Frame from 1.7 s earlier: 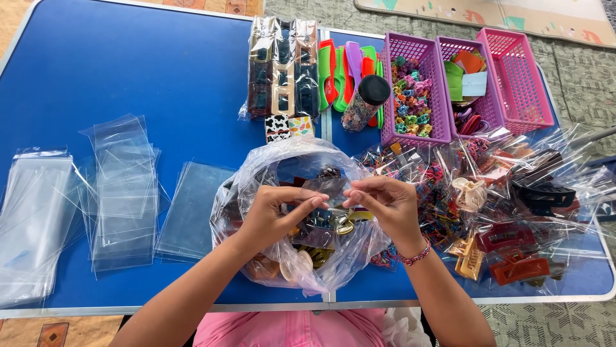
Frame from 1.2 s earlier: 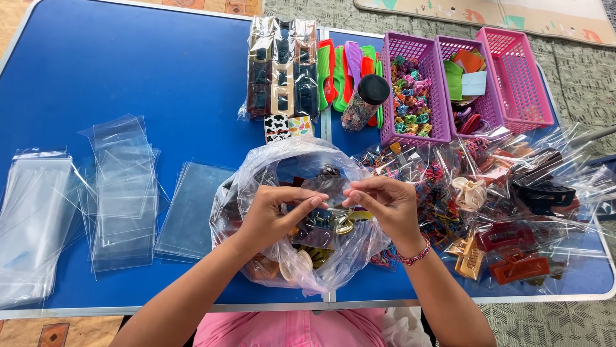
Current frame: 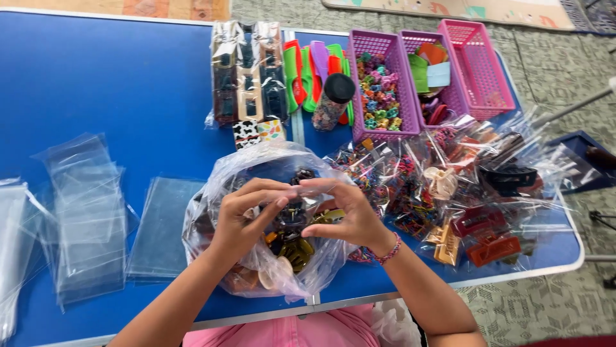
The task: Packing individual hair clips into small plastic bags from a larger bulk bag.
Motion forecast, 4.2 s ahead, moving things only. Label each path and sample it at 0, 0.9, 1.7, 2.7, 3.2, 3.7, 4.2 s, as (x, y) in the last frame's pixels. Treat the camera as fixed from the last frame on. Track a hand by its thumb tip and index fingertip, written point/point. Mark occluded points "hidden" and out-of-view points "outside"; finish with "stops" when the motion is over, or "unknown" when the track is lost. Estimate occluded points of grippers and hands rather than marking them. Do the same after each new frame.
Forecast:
black hair clip in clear bag: (288, 213) (492, 144) (481, 159) (486, 161) (483, 159) (448, 162) (448, 162)
left hand: (287, 199)/(295, 196) (277, 202)/(281, 189) (275, 200)/(277, 187) (271, 193)/(273, 183) (266, 190)/(269, 183) (159, 171)/(152, 153) (166, 204)/(157, 172)
right hand: (302, 234)/(300, 182) (509, 148)/(576, 134) (463, 150)/(518, 125) (466, 150)/(482, 136) (461, 150)/(480, 138) (362, 173)/(366, 165) (346, 186)/(343, 188)

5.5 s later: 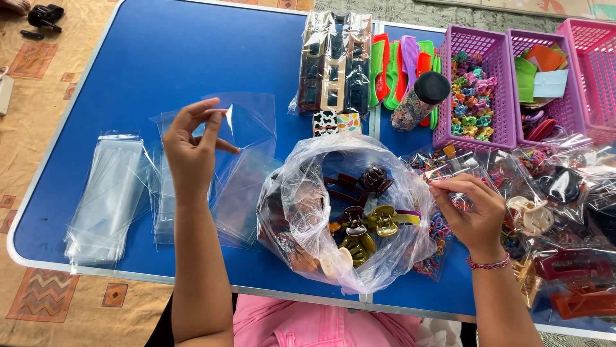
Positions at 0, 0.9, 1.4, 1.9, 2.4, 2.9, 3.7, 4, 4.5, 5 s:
small clear plastic bag: (236, 135) (340, 215) (356, 240) (358, 246) (352, 247) (351, 246) (345, 237) (343, 223) (343, 217) (347, 197)
left hand: (214, 114)/(217, 102) (337, 203)/(340, 170) (351, 225)/(360, 196) (351, 228)/(361, 200) (353, 230)/(361, 201) (352, 226)/(361, 200) (356, 221)/(363, 199) (356, 197)/(369, 177) (354, 206)/(378, 196) (341, 191)/(369, 177)
right hand: (430, 184)/(433, 185) (366, 236)/(372, 185) (380, 223)/(379, 208) (374, 214)/(383, 196) (379, 212)/(384, 214) (377, 218)/(382, 212) (365, 239)/(367, 238) (367, 233)/(372, 232) (367, 235)/(370, 228) (395, 220)/(397, 205)

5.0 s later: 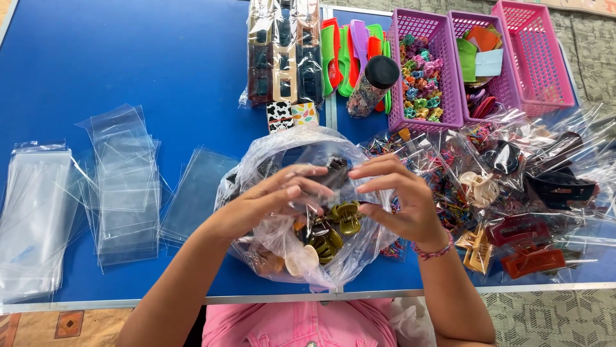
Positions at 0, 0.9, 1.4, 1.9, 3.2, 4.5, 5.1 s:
small clear plastic bag: (306, 193) (296, 198) (296, 200) (295, 199) (293, 198) (294, 198) (287, 199)
dark brown flower hair clip: (336, 171) (336, 171) (336, 171) (336, 171) (336, 171) (336, 171) (349, 171)
olive claw clip on card strip: (346, 218) (346, 218) (342, 204) (340, 201) (339, 199) (346, 196) (341, 196)
left hand: (298, 187)/(326, 170) (281, 179)/(319, 166) (287, 182)/(322, 169) (296, 185)/(329, 173) (297, 182)/(326, 171) (296, 180)/(324, 169) (284, 174)/(320, 166)
right hand: (356, 211)/(356, 195) (354, 222)/(345, 200) (342, 218)/(337, 200) (337, 212)/(330, 194) (332, 209)/(330, 188) (340, 214)/(335, 178) (347, 178)/(346, 156)

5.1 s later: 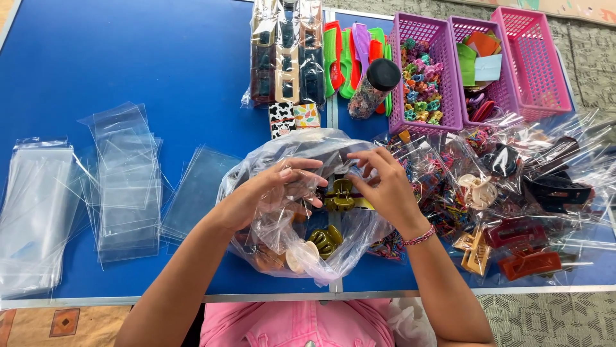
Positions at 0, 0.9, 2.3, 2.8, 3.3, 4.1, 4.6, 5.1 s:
small clear plastic bag: (290, 197) (302, 217) (305, 223) (307, 221) (306, 222) (304, 216) (304, 218) (302, 222)
dark brown flower hair clip: (350, 171) (389, 177) (354, 194) (347, 199) (331, 207) (321, 199) (317, 208) (309, 219)
left hand: (287, 172)/(322, 165) (302, 196)/(333, 188) (310, 213)/(337, 202) (309, 219)/(328, 205) (310, 212)/(334, 201) (316, 197)/(336, 167) (317, 197)/(339, 170) (310, 185)/(335, 167)
right hand: (348, 178)/(347, 157) (406, 160)/(404, 151) (374, 175)/(370, 172) (366, 179)/(364, 175) (348, 189)/(345, 188) (336, 210)/(337, 188) (331, 227)/(333, 206) (327, 221)/(326, 218)

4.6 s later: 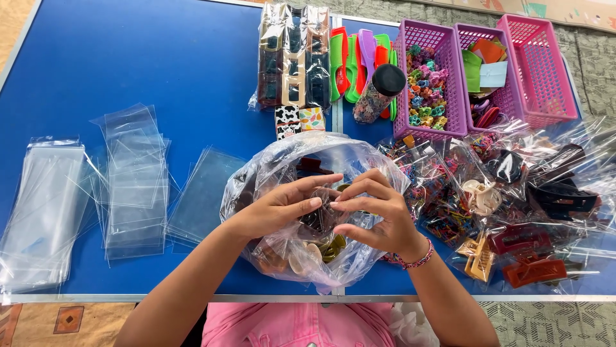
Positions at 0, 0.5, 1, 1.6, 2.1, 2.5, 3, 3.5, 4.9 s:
small clear plastic bag: (306, 220) (304, 224) (329, 183) (328, 175) (319, 181) (316, 180) (323, 182) (336, 180) (315, 191)
dark brown flower hair clip: (320, 210) (311, 221) (331, 182) (324, 172) (319, 181) (311, 179) (322, 182) (336, 178) (304, 187)
left hand: (320, 199)/(342, 173) (313, 188)/(338, 170) (313, 195)/(326, 160) (313, 186)/(312, 155) (320, 195)/(317, 159) (318, 196)/(316, 155) (325, 202)/(323, 160) (321, 192)/(323, 159) (325, 209)/(324, 164)
right hand: (333, 229)/(335, 209) (329, 224)/(329, 220) (353, 190)/(351, 184) (342, 195)/(343, 182) (339, 205)/(340, 182) (334, 212)/(330, 187) (333, 204)/(341, 184) (347, 193)/(354, 181) (329, 215)/(323, 206)

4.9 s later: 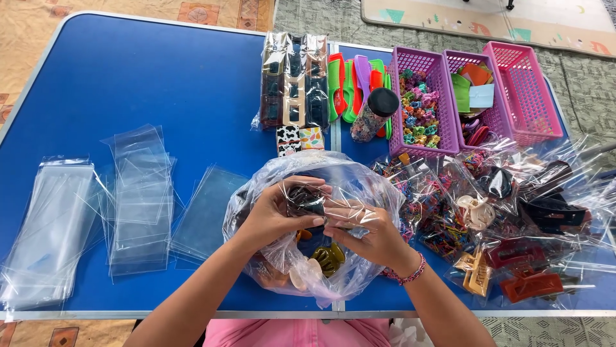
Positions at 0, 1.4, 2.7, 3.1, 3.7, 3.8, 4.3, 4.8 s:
small clear plastic bag: (316, 205) (374, 199) (550, 182) (533, 177) stops
dark brown flower hair clip: (305, 201) (363, 202) (544, 182) (528, 179) stops
small clear plastic bag: (205, 214) (205, 214) (205, 214) (205, 214) (210, 216) (210, 215) (213, 203) (240, 164)
left hand: (325, 223)/(324, 180) (328, 228)/(328, 189) (284, 188)/(290, 178) (232, 158)/(233, 144) (209, 191)/(202, 165) (206, 187)/(205, 168) (204, 170)/(207, 165) (214, 149)/(216, 149)
right hand: (329, 229)/(323, 220) (394, 188)/(392, 188) (585, 162)/outside unknown

